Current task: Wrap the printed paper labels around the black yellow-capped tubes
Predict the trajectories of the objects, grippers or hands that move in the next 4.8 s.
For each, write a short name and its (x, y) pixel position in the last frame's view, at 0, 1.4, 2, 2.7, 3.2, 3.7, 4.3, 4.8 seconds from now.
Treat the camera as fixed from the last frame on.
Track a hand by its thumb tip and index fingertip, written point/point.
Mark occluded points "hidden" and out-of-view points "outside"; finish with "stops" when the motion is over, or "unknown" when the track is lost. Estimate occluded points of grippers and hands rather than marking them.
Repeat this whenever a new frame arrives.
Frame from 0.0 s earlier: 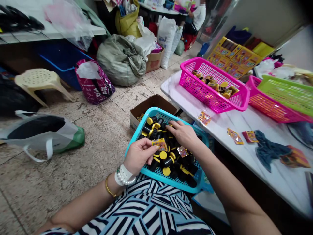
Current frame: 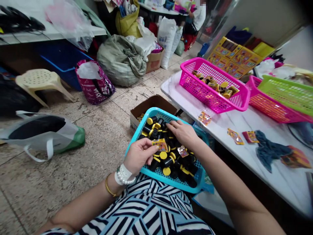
printed orange-yellow label: (159, 144) (178, 146) (174, 141) (178, 145) (178, 146) (177, 148) (170, 145) (183, 150)
black yellow-capped tube: hidden (189, 150) (189, 152) (190, 150) (189, 151) (187, 153) (179, 151) (186, 152)
left hand: (160, 147)/(155, 150) (178, 143)/(176, 145) (177, 145)/(175, 144) (178, 140)/(176, 144) (178, 141)/(177, 145) (178, 142)/(175, 147) (180, 152)/(176, 147) (186, 145)/(183, 148)
right hand: (174, 130)/(168, 126) (189, 149)/(188, 147) (185, 156)/(191, 150) (189, 151)/(191, 147) (186, 154)/(190, 149) (183, 156)/(188, 149) (180, 159)/(185, 146) (189, 159)/(192, 152)

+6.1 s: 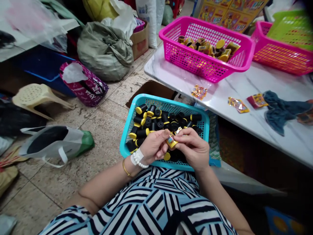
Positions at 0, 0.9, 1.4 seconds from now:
printed orange-yellow label: (171, 141) (165, 134) (209, 21)
black yellow-capped tube: (171, 142) (165, 136) (209, 21)
left hand: (169, 130)/(170, 141) (170, 132)/(169, 139) (159, 133)/(162, 134)
right hand: (175, 145)/(176, 140) (170, 143)/(169, 142) (209, 55)/(219, 32)

